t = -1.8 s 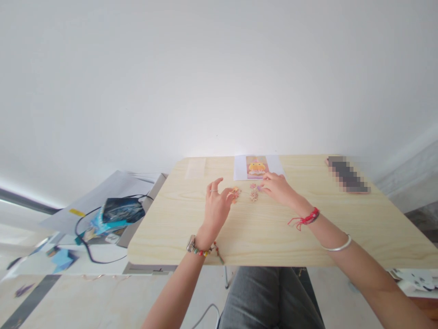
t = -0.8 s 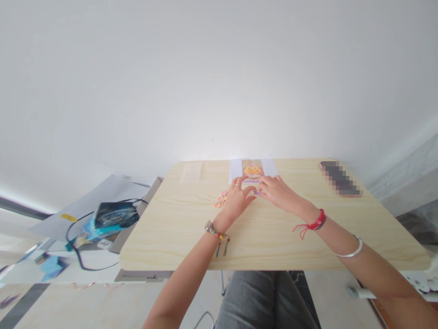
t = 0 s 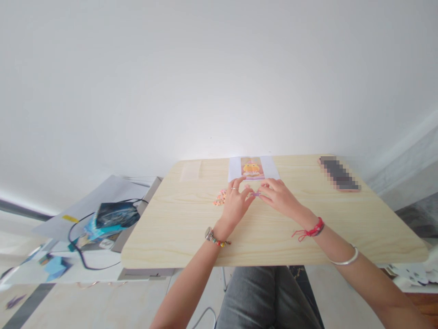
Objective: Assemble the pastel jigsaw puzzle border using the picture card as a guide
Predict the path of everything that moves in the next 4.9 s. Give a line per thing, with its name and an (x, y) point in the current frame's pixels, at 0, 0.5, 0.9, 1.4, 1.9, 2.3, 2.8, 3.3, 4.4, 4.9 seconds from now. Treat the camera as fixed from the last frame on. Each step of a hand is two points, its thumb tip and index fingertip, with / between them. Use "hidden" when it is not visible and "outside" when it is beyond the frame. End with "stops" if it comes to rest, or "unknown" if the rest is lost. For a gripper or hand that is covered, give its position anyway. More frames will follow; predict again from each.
purple puzzle piece: (257, 194) (278, 192) hidden hidden hidden hidden hidden hidden hidden hidden
pink puzzle piece: hidden hidden hidden (247, 185) (249, 189) (257, 193) (271, 192) hidden hidden hidden
left hand: (253, 195)/(253, 192) (273, 194)/(273, 192) (262, 196)/(263, 189) (235, 195)/(237, 190) (244, 193)/(245, 188) (255, 197)/(255, 194) (268, 197)/(268, 193) (261, 195)/(259, 188) (243, 186)/(247, 184) (245, 188)/(247, 188)
right hand: (261, 194)/(258, 193) (281, 194)/(278, 192) (283, 195)/(280, 194) (246, 187)/(246, 185) (248, 190)/(250, 190) (258, 196)/(259, 195) (272, 195)/(272, 195) (278, 194)/(275, 194) unknown

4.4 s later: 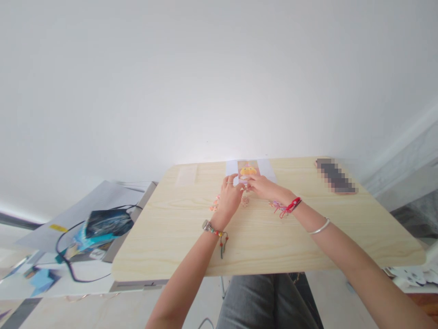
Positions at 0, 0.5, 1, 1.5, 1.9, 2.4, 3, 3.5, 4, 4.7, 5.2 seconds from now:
beige-orange puzzle piece: (245, 186) (248, 192) (255, 196) (263, 194) (224, 198) hidden hidden hidden hidden hidden hidden
beige-orange puzzle piece: hidden hidden hidden hidden hidden hidden (244, 198) (245, 200) (245, 200) (242, 193) (222, 196)
left hand: (240, 190)/(244, 188) (242, 192)/(244, 192) (250, 198)/(251, 198) (258, 195)/(260, 195) (220, 200)/(221, 200) (216, 202)/(217, 201) (238, 197)/(241, 195) (239, 199)/(242, 199) (238, 200)/(240, 202) (238, 195)/(240, 195) (215, 197)/(217, 197)

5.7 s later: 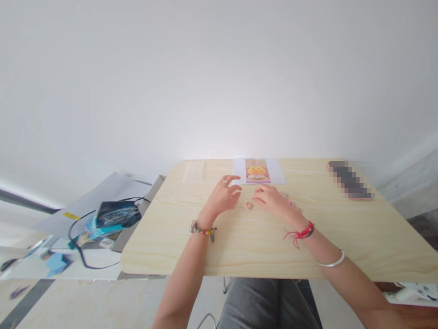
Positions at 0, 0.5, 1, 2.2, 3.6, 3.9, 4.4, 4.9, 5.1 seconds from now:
pink puzzle piece: hidden (251, 202) (252, 202) (280, 197) hidden hidden hidden hidden hidden
peach puzzle piece: hidden hidden hidden hidden (247, 205) (248, 201) (248, 200) (241, 197) (235, 195)
left hand: (238, 192)/(241, 192) (247, 202)/(249, 203) (249, 203)/(249, 205) (277, 196)/(277, 198) (244, 206)/(243, 207) (243, 203)/(242, 206) (243, 199)/(243, 202) (234, 198)/(236, 199) (228, 196)/(230, 197)
right hand: (254, 199)/(253, 202) (256, 202)/(256, 206) (256, 200)/(258, 205) (285, 195)/(284, 198) (250, 203)/(250, 205) (254, 205)/(253, 203) (252, 200)/(251, 200) (245, 196)/(244, 199) (239, 195)/(238, 197)

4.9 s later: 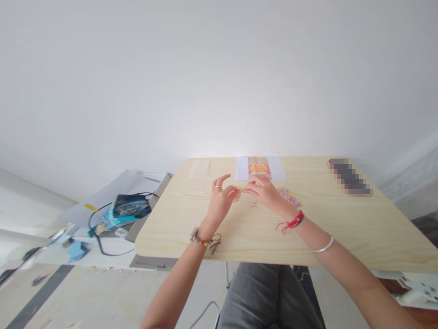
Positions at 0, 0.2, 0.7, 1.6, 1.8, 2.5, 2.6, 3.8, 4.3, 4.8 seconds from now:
grey-brown puzzle piece: hidden hidden hidden (259, 195) (258, 194) (259, 205) (258, 204) (244, 192) (239, 190) hidden
left hand: (236, 191)/(238, 193) (231, 190)/(232, 191) (232, 188)/(234, 189) (249, 205)/(249, 198) (253, 197)/(256, 195) (249, 199)/(252, 197) (249, 201)/(251, 198) (242, 194)/(241, 193) (234, 201)/(234, 194) (246, 210)/(246, 210)
right hand: (247, 190)/(245, 192) (241, 189)/(240, 192) (244, 191)/(244, 193) (264, 193)/(264, 198) (262, 192)/(264, 198) (262, 203)/(260, 201) (261, 206)/(260, 205) (247, 193)/(247, 191) (243, 193)/(241, 190) (254, 208)/(253, 210)

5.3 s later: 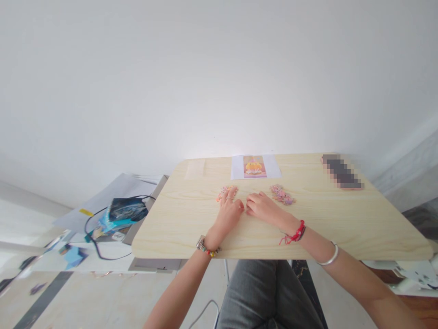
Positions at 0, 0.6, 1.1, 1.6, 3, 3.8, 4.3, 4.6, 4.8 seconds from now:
pile of orange puzzle pieces: (227, 194) (227, 194) (227, 194) (227, 194) (227, 194) (229, 191) (240, 189) stops
pile of pink-purple puzzle pieces: (282, 195) (282, 195) (282, 195) (282, 195) (275, 189) (262, 189) stops
lilac puzzle piece: (244, 209) (258, 198) (261, 201) (272, 199) hidden hidden hidden hidden hidden
left hand: (240, 208)/(242, 210) (255, 202)/(254, 198) (258, 204)/(259, 201) (268, 203)/(269, 199) (248, 207)/(249, 195) (227, 202)/(222, 190) (239, 199)/(236, 187) (241, 199)/(236, 184) (249, 201)/(250, 191)
right hand: (247, 211)/(249, 211) (260, 196)/(257, 203) (265, 203)/(262, 201) (274, 201)/(271, 200) (274, 203)/(268, 192) (262, 200)/(254, 190) (262, 202)/(253, 189) (260, 201)/(252, 190) (260, 198)/(255, 194)

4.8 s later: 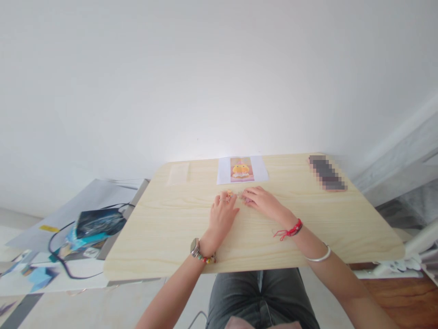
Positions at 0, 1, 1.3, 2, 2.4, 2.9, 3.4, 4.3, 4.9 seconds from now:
pile of pink-purple puzzle pieces: (247, 199) (254, 204) (255, 205) (256, 208) (258, 208) (258, 208) (259, 208) (257, 205) (257, 203)
left hand: (235, 208)/(236, 196) (252, 211)/(255, 199) (252, 218)/(254, 203) (254, 221)/(255, 205) (256, 221)/(255, 202) (256, 212)/(250, 194) (260, 209)/(256, 193) (260, 232)/(258, 211) (261, 228)/(256, 206)
right hand: (247, 203)/(241, 200) (259, 211)/(252, 197) (260, 212)/(254, 196) (261, 206)/(254, 199) (258, 202)/(259, 204) (261, 193)/(264, 200) (257, 194)/(254, 196) (262, 219)/(256, 202) (262, 218)/(257, 204)

